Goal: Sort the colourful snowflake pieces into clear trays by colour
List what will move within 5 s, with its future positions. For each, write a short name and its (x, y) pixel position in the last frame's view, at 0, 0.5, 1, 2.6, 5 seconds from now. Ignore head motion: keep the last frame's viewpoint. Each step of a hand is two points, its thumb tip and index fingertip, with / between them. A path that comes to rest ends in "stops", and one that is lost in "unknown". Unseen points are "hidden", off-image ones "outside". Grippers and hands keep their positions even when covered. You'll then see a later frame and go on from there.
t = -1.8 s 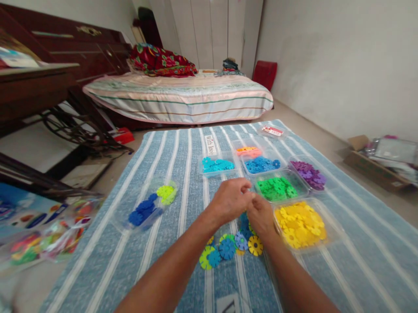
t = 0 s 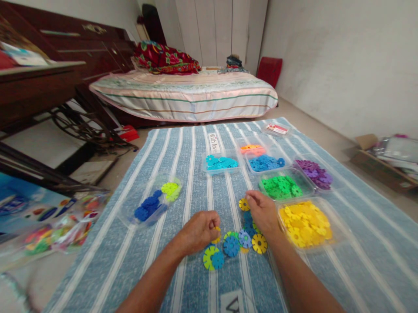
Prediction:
yellow snowflake piece: (216, 237) (268, 222) hidden hidden hidden
left hand: (220, 235)/(217, 234) (266, 214)/(266, 213) (266, 201)/(269, 203) (235, 211)/(236, 196) unknown

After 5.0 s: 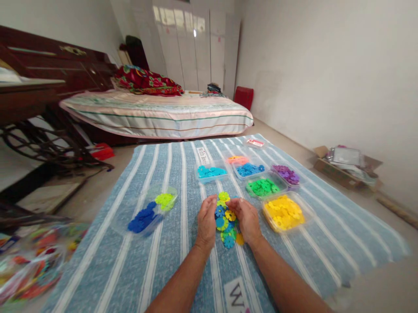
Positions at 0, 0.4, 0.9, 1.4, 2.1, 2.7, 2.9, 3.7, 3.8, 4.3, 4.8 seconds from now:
blue snowflake piece: hidden hidden hidden hidden hidden hidden (223, 211) (229, 196) (233, 186) hidden hidden
right hand: (240, 200)/(230, 203) (228, 216)/(226, 214) (224, 215)/(225, 210) (223, 216)/(225, 209) (230, 202)/(233, 207) (227, 207)/(227, 208) (223, 214)/(225, 212) (231, 192)/(232, 197) (235, 182)/(236, 186) (228, 203)/(227, 206) (222, 218)/(223, 212)

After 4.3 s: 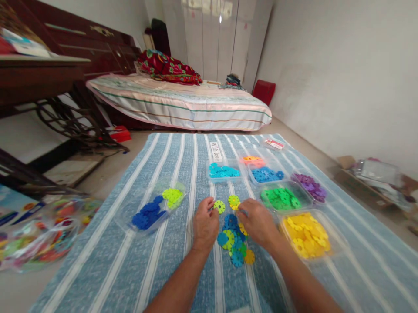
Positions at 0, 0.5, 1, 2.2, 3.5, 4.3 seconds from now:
left hand: (215, 209)/(215, 200) (214, 209)/(214, 198) (215, 209)/(216, 201) (225, 217)/(228, 215) (223, 212)/(227, 211) (224, 212)/(227, 214)
right hand: (240, 211)/(238, 213) (231, 225)/(232, 218) (236, 216)/(237, 221) (241, 204)/(237, 204) (254, 203)/(250, 199) (244, 240)/(242, 236)

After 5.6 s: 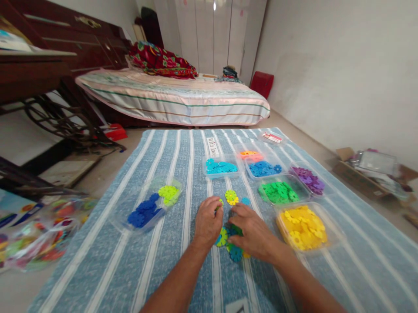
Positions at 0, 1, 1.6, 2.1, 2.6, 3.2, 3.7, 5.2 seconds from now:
turquoise snowflake piece: hidden (231, 224) (231, 224) (231, 224) (231, 224) (231, 224) (223, 192) hidden
left hand: (219, 207)/(224, 206) (219, 208)/(223, 208) (218, 207)/(223, 207) (218, 208)/(223, 208) (218, 208)/(223, 208) (216, 206)/(221, 205) (212, 203)/(217, 202) (215, 207)/(218, 199)
right hand: (230, 240)/(229, 231) (239, 226)/(239, 231) (246, 198)/(241, 200) (246, 209)/(243, 209) (232, 181)/(233, 185) (234, 226)/(234, 222) (225, 190)/(224, 191) (229, 200)/(233, 200)

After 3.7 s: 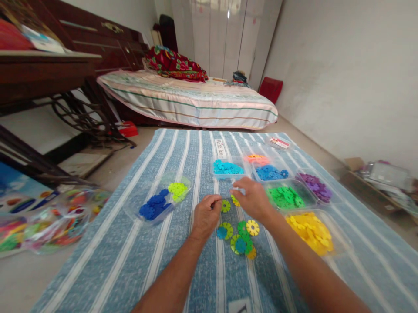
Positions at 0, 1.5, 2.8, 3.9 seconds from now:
lime snowflake piece: (236, 200) (234, 197) (229, 209) hidden
left hand: (219, 201)/(223, 200) (221, 206)/(224, 198) (226, 210)/(225, 208) (168, 182)/(170, 180)
right hand: (232, 190)/(231, 190) (235, 200)/(238, 200) (234, 203)/(230, 208) (242, 202)/(235, 203)

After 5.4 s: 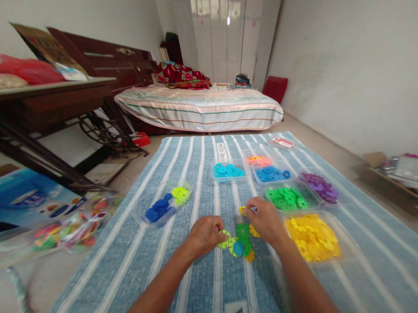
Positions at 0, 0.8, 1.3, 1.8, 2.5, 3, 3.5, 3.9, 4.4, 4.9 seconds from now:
lime snowflake piece: (224, 238) (225, 238) (225, 239) (224, 240) (176, 190) hidden hidden hidden hidden hidden
lime snowflake piece: (235, 247) (235, 247) (235, 247) (235, 247) (235, 247) (235, 247) (235, 247) (237, 245) (222, 232) hidden
turquoise snowflake piece: (238, 248) (238, 248) (238, 248) (238, 248) (245, 240) (247, 239) (237, 170) hidden hidden hidden
left hand: (225, 238)/(222, 237) (225, 237)/(222, 237) (225, 238)/(221, 237) (224, 239)/(222, 237) (177, 191)/(177, 190) (179, 189)/(181, 189) (231, 250)/(227, 250) (236, 253)/(234, 246) (217, 231)/(217, 233) (175, 187)/(178, 183)
right hand: (245, 209)/(246, 214) (257, 231)/(250, 231) (259, 231)/(252, 229) (262, 238)/(258, 230) (248, 244)/(243, 236) (252, 238)/(247, 238) (241, 176)/(238, 172) (248, 233)/(243, 224) (250, 246)/(245, 234) (250, 244)/(247, 237)

